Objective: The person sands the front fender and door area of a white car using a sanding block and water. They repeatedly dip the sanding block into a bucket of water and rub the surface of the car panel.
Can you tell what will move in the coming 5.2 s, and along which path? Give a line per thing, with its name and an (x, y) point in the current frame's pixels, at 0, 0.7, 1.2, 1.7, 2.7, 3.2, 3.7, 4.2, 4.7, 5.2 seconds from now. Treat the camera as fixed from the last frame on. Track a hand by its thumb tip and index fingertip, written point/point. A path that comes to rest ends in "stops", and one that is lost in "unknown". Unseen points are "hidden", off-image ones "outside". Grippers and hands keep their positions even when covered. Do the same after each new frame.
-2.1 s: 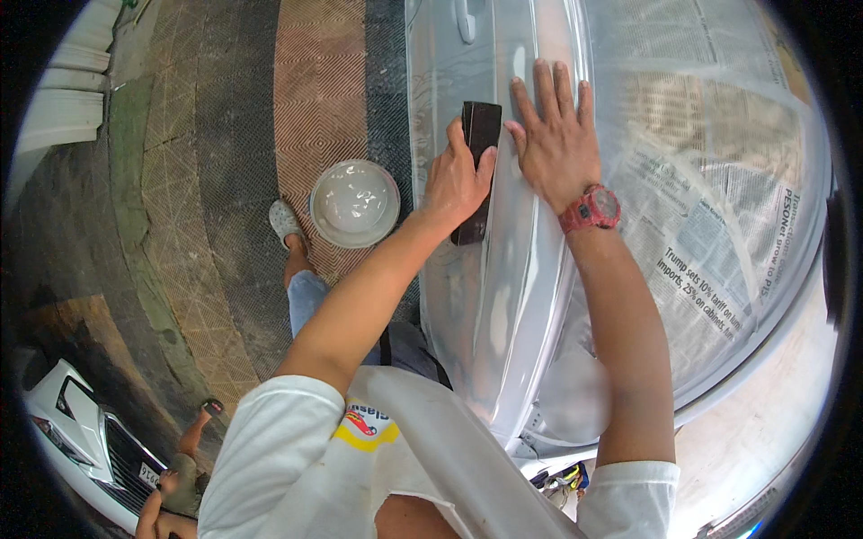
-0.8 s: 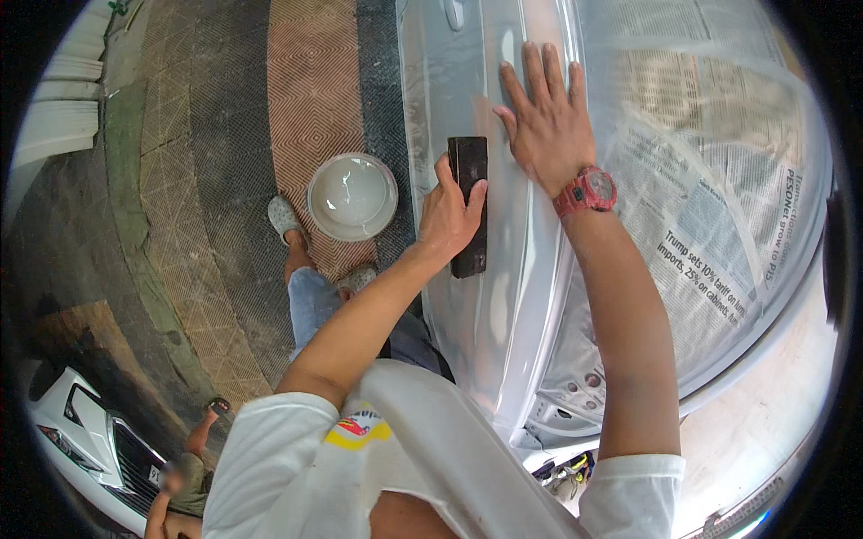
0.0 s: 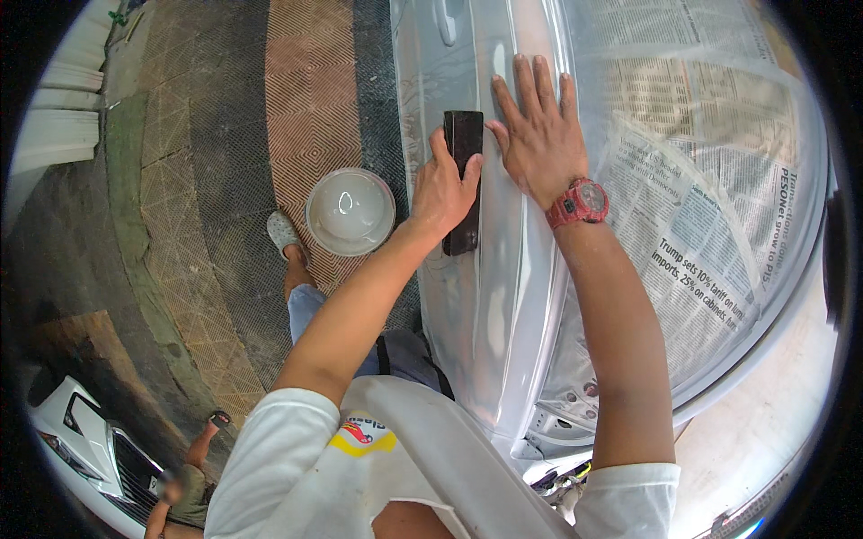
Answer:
dark rectangular sanding block: (464, 182) (462, 176) (464, 181) (454, 182) (461, 182) (457, 156) (455, 150) (460, 165) (464, 167) (458, 142)
left hand: (476, 153)/(436, 126) (472, 140)/(435, 118) (475, 152)/(436, 126) (466, 158)/(429, 137) (471, 151)/(433, 128) (470, 124)/(429, 103) (467, 128)/(428, 107) (474, 138)/(432, 114) (475, 134)/(435, 111) (470, 112)/(430, 91)

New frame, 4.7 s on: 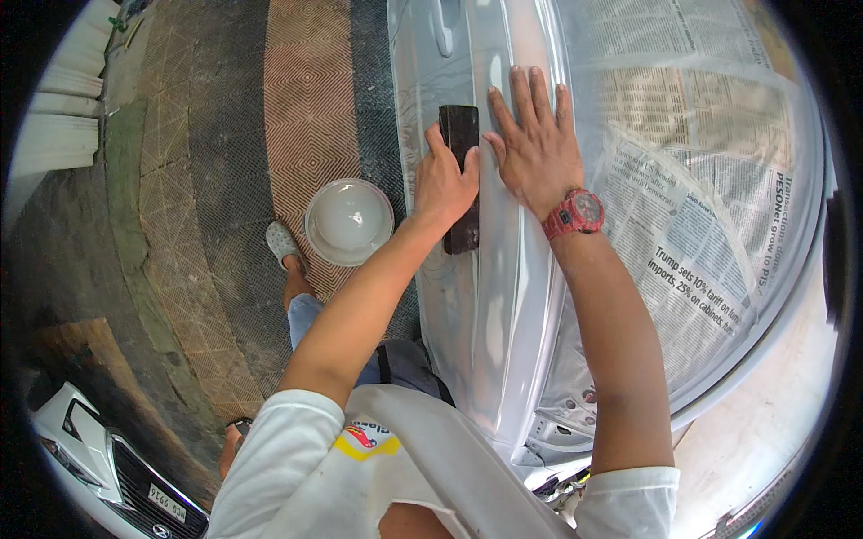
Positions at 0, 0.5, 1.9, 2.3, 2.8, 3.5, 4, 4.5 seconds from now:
dark rectangular sanding block: (461, 178) (456, 153) (458, 229) (445, 179) (461, 182) (455, 177) (458, 196) (458, 190)
left hand: (473, 145)/(432, 122) (467, 123)/(428, 102) (469, 206)/(431, 182) (458, 156)/(421, 135) (469, 145)/(429, 121) (466, 145)/(419, 97) (469, 156)/(429, 108) (471, 153)/(429, 104)

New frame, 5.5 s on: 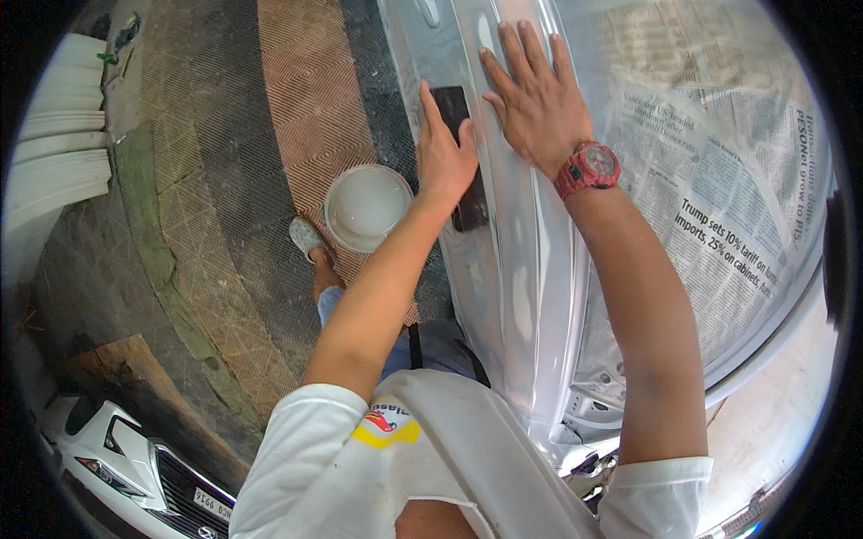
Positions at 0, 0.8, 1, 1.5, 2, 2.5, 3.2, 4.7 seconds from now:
dark rectangular sanding block: (460, 158) (451, 143) (469, 170) (461, 145) (428, 196) (348, 232) (303, 286) (442, 155)
left hand: (469, 128)/(417, 88) (461, 114)/(411, 79) (475, 130)/(424, 89) (469, 106)/(417, 66) (423, 151)/(394, 135) (337, 201)/(358, 200) (303, 261)/(312, 263) (441, 133)/(418, 117)

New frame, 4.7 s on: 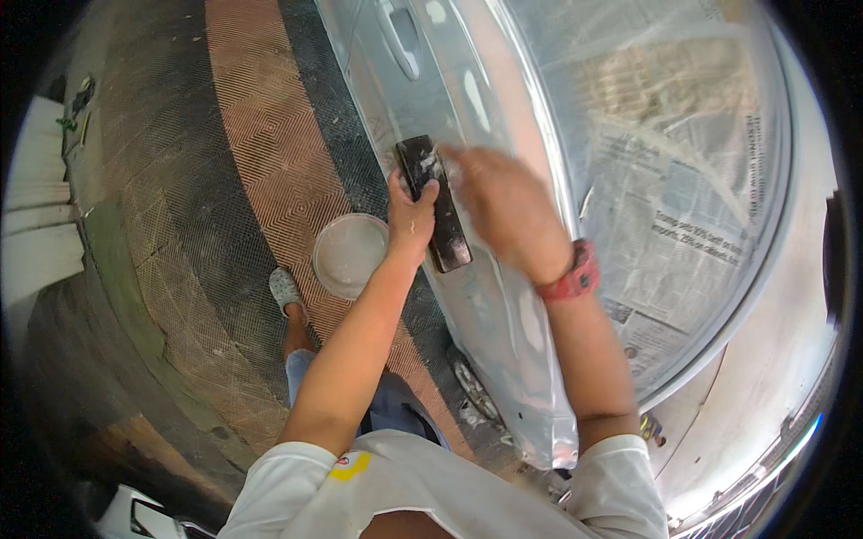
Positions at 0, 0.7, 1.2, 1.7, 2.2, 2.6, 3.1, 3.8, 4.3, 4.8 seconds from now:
dark rectangular sanding block: (434, 203) (474, 242) (458, 196) (472, 227) (473, 230) (475, 232) (468, 233) (448, 207) (443, 187) (464, 201)
left hand: (432, 183)/(405, 168) (481, 220)/(430, 189) (466, 176)/(412, 144) (478, 203)/(426, 169) (481, 209)/(432, 175) (481, 211)/(431, 177) (475, 209)/(423, 180) (459, 192)/(410, 163) (453, 171)/(401, 141) (470, 178)/(416, 145)
right hand: (464, 184)/(450, 151) (481, 121)/(472, 79) stops

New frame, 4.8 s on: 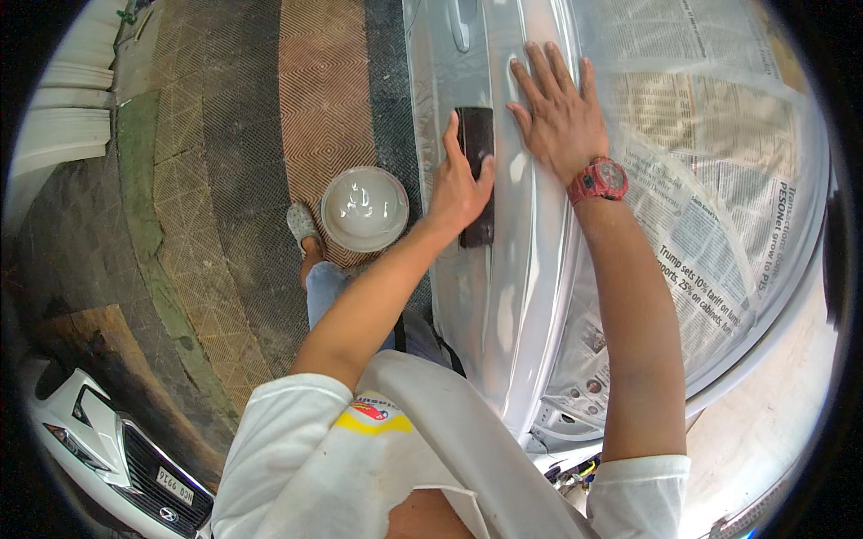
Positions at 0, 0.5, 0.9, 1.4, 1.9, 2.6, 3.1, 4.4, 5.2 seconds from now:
dark rectangular sanding block: (476, 177) (475, 168) (478, 186) (472, 198) (466, 182) (477, 188) (475, 174) (474, 223) (474, 175)
left hand: (488, 156)/(444, 110) (487, 147)/(444, 102) (492, 168)/(448, 123) (487, 182)/(444, 135) (479, 171)/(438, 126) (489, 168)/(445, 121) (489, 156)/(446, 110) (484, 201)/(443, 155) (485, 153)/(442, 105)

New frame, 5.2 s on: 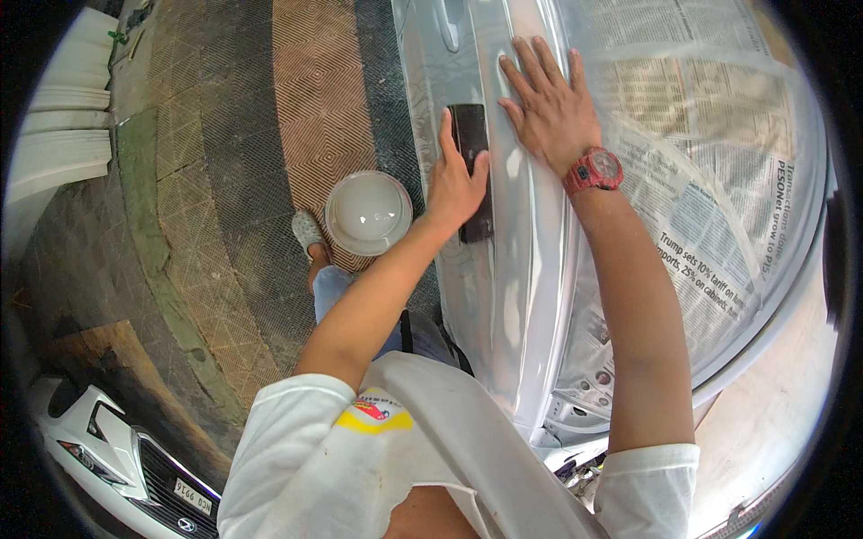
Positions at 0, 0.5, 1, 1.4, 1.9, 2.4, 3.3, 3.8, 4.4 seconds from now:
dark rectangular sanding block: (472, 172) (472, 172) (467, 166) (468, 183) (460, 173) (453, 147) (421, 134) (306, 339) (119, 258)
left hand: (481, 150)/(435, 105) (481, 145)/(436, 104) (481, 144)/(434, 102) (480, 164)/(436, 121) (475, 162)/(432, 121) (466, 134)/(423, 92) (425, 101)/(429, 117) (267, 257)/(295, 257) (347, 61)/(395, 68)

